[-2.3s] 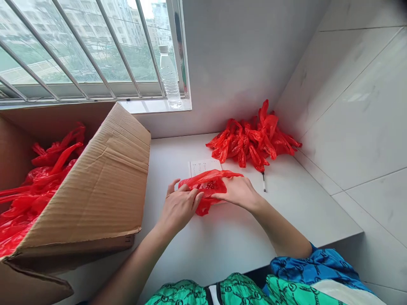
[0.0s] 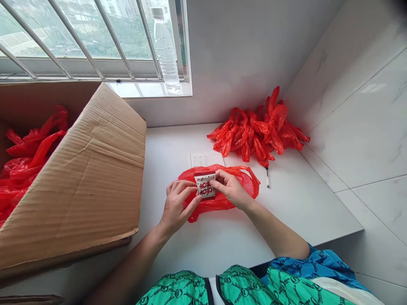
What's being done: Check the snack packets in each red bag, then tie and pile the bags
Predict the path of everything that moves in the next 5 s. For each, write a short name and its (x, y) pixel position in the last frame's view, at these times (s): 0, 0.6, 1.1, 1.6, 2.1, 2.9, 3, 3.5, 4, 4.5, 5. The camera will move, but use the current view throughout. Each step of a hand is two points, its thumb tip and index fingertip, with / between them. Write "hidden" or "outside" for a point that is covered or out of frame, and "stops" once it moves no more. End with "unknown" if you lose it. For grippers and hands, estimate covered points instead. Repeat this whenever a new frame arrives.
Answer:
white snack packet with red characters: (205, 186) (205, 197) (204, 196) (204, 193) (212, 184) (213, 192) stops
left hand: (198, 195)/(199, 193) (193, 191)/(194, 199) (187, 187)/(189, 196) (189, 190)/(187, 201) (191, 191)/(197, 192) (201, 201)/(206, 188) (201, 201)/(206, 187) (201, 201)/(207, 188) (200, 201)/(202, 187) (205, 205)/(206, 194) (199, 200)/(204, 193)
right hand: (210, 181)/(209, 181) (208, 186)/(212, 190) (209, 185)/(209, 185) (210, 183)/(211, 184) (221, 179)/(219, 179) (232, 174)/(229, 178) (228, 176)/(227, 178) (227, 171)/(226, 176) (212, 188)/(207, 184) (217, 199)/(213, 199) (222, 190)/(223, 192)

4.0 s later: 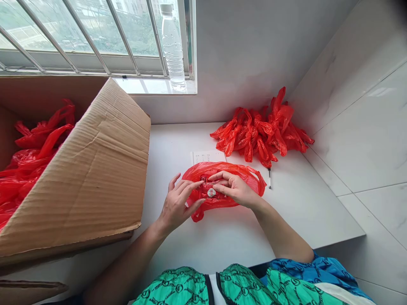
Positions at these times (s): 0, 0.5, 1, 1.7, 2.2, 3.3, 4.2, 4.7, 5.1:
left hand: (202, 198)/(204, 184) (206, 202)/(208, 192) (201, 197)/(206, 191) (205, 203)/(211, 193) (205, 204)/(212, 194) (199, 195)/(201, 196) (207, 204)/(211, 198) (207, 204)/(207, 204) (204, 202)/(204, 202)
right hand: (215, 186)/(210, 182) (219, 197)/(215, 197) (224, 189)/(225, 191) (226, 181)/(221, 172) (224, 175)/(223, 170) (210, 197)/(206, 193) (220, 180)/(218, 181) (230, 170)/(229, 171) (219, 193)/(207, 184)

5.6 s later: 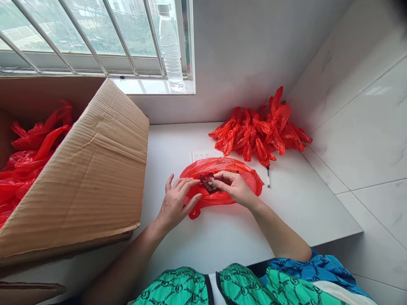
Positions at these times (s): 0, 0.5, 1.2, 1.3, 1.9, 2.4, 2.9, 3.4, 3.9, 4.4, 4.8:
dark brown snack packet: (209, 183) (203, 188) (200, 196) (200, 198) (209, 189) (231, 174) (231, 174) (236, 164) hidden hidden hidden
left hand: (198, 195)/(200, 185) (197, 195)/(198, 198) (193, 191)/(193, 196) (194, 192)/(193, 199) (184, 187)/(191, 189) (203, 217)/(208, 208) (189, 202)/(191, 198) (179, 149)/(169, 139) (139, 118)/(127, 111) (223, 157)/(230, 147) (225, 156)/(227, 149)
right hand: (213, 182)/(209, 182) (205, 190)/(208, 192) (204, 198)/(204, 198) (204, 199)/(203, 198) (212, 187)/(209, 189) (260, 183)/(257, 184) (264, 161)/(264, 163) (276, 154)/(279, 152) (294, 106)/(274, 127) (213, 156)/(207, 148) (241, 129)/(229, 140)

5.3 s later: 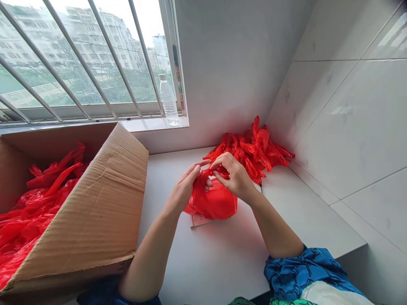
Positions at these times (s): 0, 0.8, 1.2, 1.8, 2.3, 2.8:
red plastic bag: (212, 198) (205, 192) (201, 201) (204, 202) stops
left hand: (201, 166)/(210, 163) (182, 162)/(176, 155) (183, 166)/(178, 160) (201, 198)/(202, 188) (202, 201)/(200, 190) (203, 201)/(201, 192)
right hand: (215, 172)/(212, 172) (239, 192)/(261, 197) (239, 186)/(240, 193) (205, 203)/(202, 180) (203, 203)/(201, 187) (203, 202)/(201, 188)

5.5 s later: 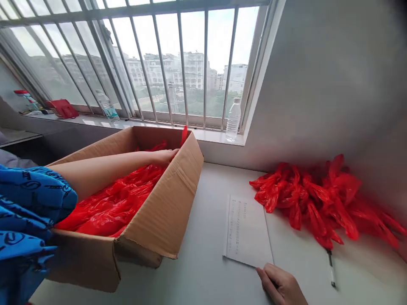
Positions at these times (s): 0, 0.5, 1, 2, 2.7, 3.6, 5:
red plastic bag: (270, 190) (270, 190) (273, 186) (251, 223) (253, 224) (257, 221) (276, 233)
right hand: (259, 269)/(267, 291) (262, 260)/(274, 280) (277, 185)/(275, 184) (271, 232)/(266, 223) (272, 225)/(266, 226) (276, 233)/(274, 230) (313, 224)/(319, 223)

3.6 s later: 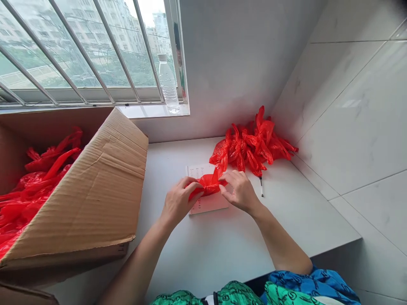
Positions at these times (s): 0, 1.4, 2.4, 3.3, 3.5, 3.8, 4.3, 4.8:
red plastic bag: (207, 184) (217, 187) (212, 189) (213, 187) stops
yellow and white snack packet: hidden hidden (221, 184) (217, 179) (209, 186) (202, 192) stops
left hand: (202, 190)/(202, 188) (184, 188)/(189, 184) (192, 196)/(190, 187) (200, 193)/(198, 179) (199, 191)/(200, 189) (192, 188)/(191, 196) (191, 188)/(191, 196) (195, 191)/(197, 192)
right hand: (220, 186)/(218, 185) (240, 169)/(245, 167) (231, 205)/(224, 177) (222, 174)/(219, 180) (216, 177)/(212, 180) (209, 191)/(211, 196) (210, 187)/(209, 195) (210, 186)/(209, 194)

